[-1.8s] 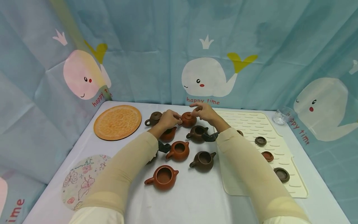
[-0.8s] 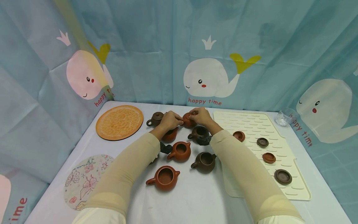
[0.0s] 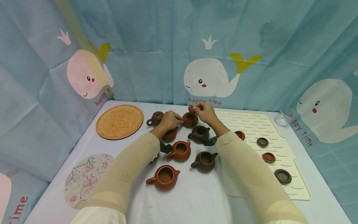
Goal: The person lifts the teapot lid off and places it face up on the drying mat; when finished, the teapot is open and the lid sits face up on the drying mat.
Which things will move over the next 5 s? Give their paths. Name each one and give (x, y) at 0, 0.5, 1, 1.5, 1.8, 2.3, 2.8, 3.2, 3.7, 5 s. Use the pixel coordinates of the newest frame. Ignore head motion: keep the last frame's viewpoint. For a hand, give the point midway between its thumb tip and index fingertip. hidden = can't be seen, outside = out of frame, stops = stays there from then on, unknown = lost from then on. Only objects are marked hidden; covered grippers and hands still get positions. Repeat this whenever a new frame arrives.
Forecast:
red clay teapot lid: (192, 110) (197, 104) (203, 103) (206, 103) (206, 103) (217, 102) (238, 102) (255, 105) (263, 117) (263, 130)
right hand: (190, 108) (196, 104) (203, 102) (204, 99) (204, 99) (214, 101) (235, 102) (252, 105) (260, 116) (264, 129)

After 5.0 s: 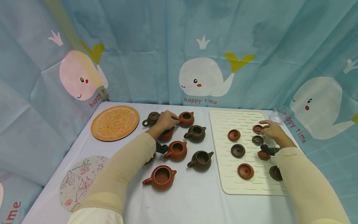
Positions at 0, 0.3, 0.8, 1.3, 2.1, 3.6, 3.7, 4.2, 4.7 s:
left hand: (175, 121) (175, 118) (172, 112) (156, 109) (142, 120) stops
right hand: (258, 128) (264, 120) (263, 108) (254, 102) (229, 98) (154, 113) (152, 113) (148, 115) (149, 114)

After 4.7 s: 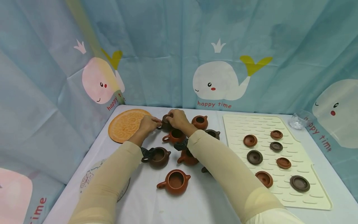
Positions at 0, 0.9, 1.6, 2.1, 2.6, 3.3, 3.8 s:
dark brown teapot lid: (167, 118) (171, 113) (184, 108) (205, 102) (228, 101) (242, 115) (242, 125)
right hand: (163, 117) (170, 112) (182, 103) (200, 100) (224, 101) (238, 115) (238, 125)

